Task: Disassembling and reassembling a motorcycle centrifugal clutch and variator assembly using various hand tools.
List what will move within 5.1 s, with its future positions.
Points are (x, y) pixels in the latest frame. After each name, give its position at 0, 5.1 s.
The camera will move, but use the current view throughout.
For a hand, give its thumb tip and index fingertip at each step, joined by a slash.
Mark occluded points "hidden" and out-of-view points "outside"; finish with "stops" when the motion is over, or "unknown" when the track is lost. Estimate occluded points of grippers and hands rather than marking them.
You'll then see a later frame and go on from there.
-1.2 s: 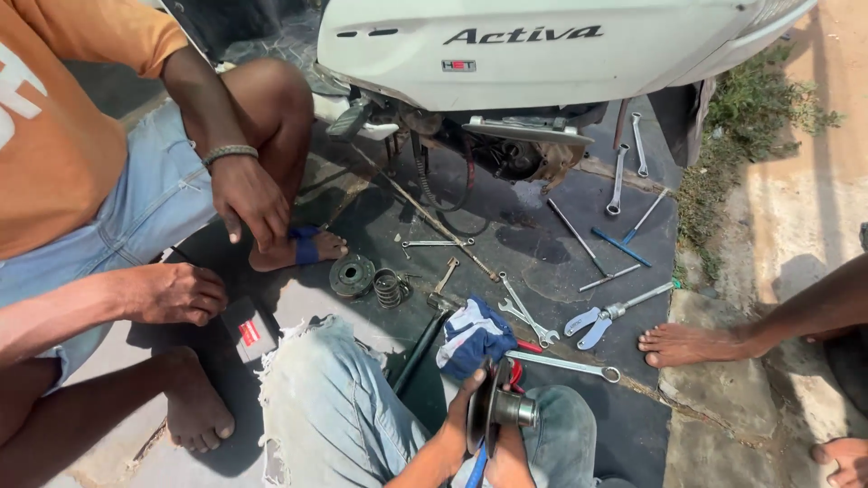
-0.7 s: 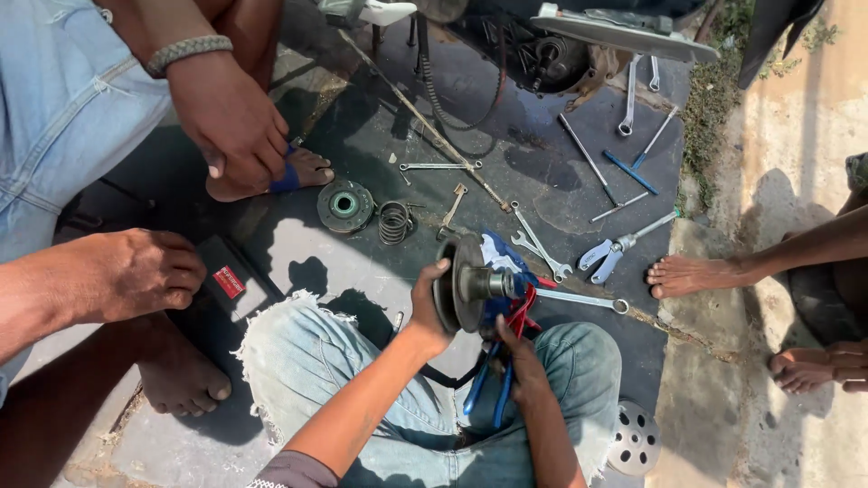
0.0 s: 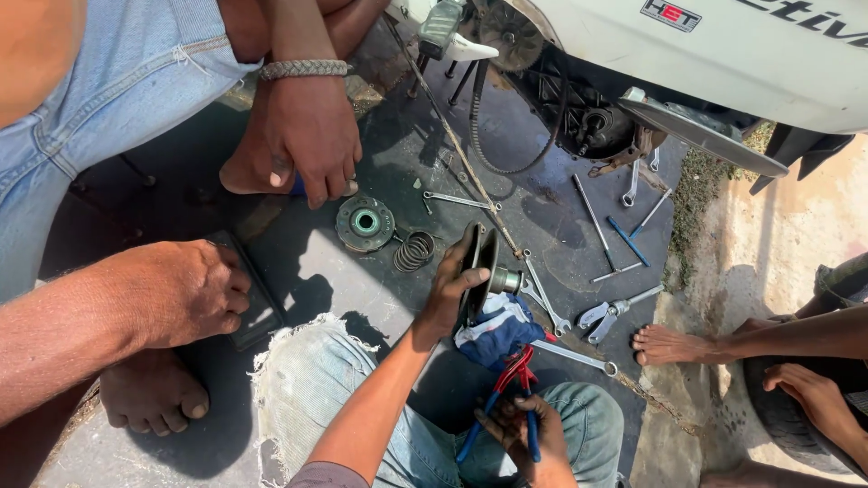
metal clutch pulley assembly: (483, 277) (520, 330)
left hand: (479, 270)/(470, 223) (528, 380)/(531, 286)

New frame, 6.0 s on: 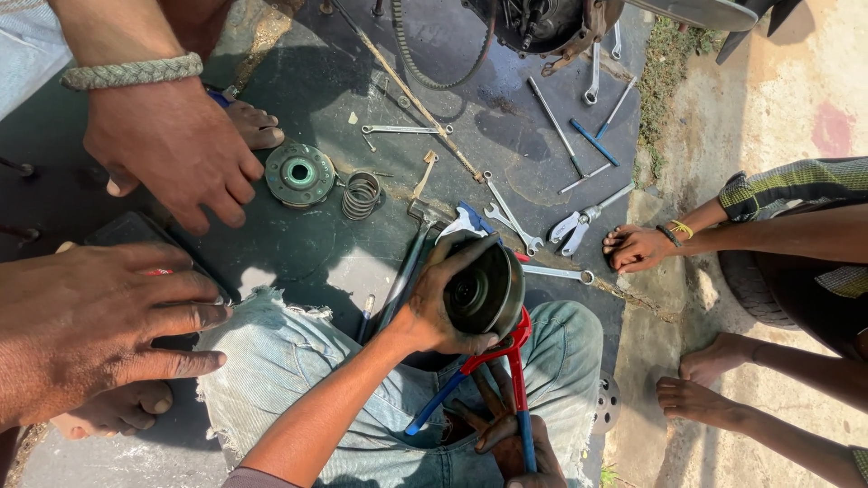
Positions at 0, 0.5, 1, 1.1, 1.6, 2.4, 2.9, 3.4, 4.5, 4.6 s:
metal clutch pulley assembly: (483, 290) (479, 287) (477, 282) (472, 275) (429, 248) (390, 241) (379, 251) (360, 252) (358, 276) (358, 276)
red and blue pliers: hidden (490, 358) (494, 353) (493, 345) (491, 299) (455, 271) (439, 267) stops
blue and white cloth: (471, 224) (471, 224) (471, 224) (471, 224) (471, 224) (471, 224) (509, 261) (512, 257) (467, 214) (470, 204)
large thin hex nut: hidden hidden hidden hidden (482, 248) (424, 246) (410, 232) stops
left hand: (492, 345)/(492, 239) (489, 339)/(485, 237) (488, 333)/(483, 235) (491, 321)/(475, 222) (399, 218)/(442, 212) (369, 207)/(390, 213) (352, 223)/(377, 230) (340, 224)/(322, 234) (500, 281)/(497, 266) (502, 276)/(489, 255)

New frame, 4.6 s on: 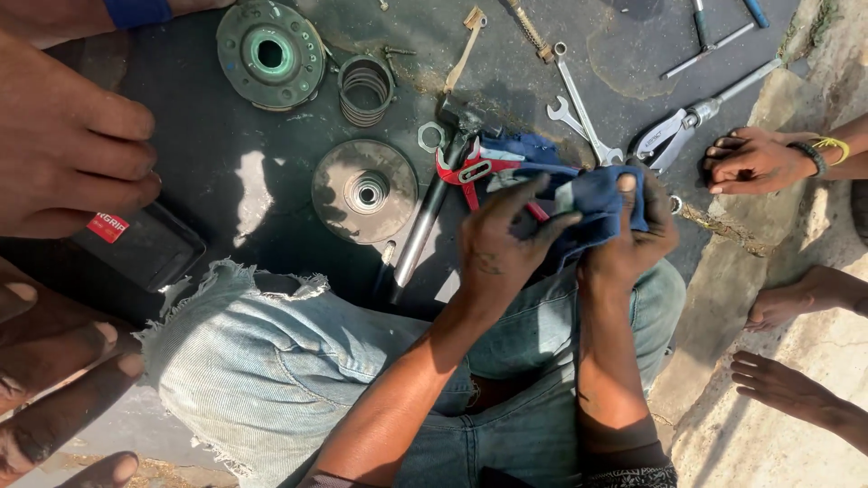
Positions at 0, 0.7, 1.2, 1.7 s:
blue and white cloth: (580, 203) hidden hidden (850, 270)
left hand: (574, 217)/(559, 181) (539, 166)/(523, 145) (554, 178)/(560, 135) (466, 137)/(485, 161)
right hand: (611, 179)/(608, 171) (577, 213)/(610, 179) (569, 202)/(546, 182) (664, 212)/(583, 170)

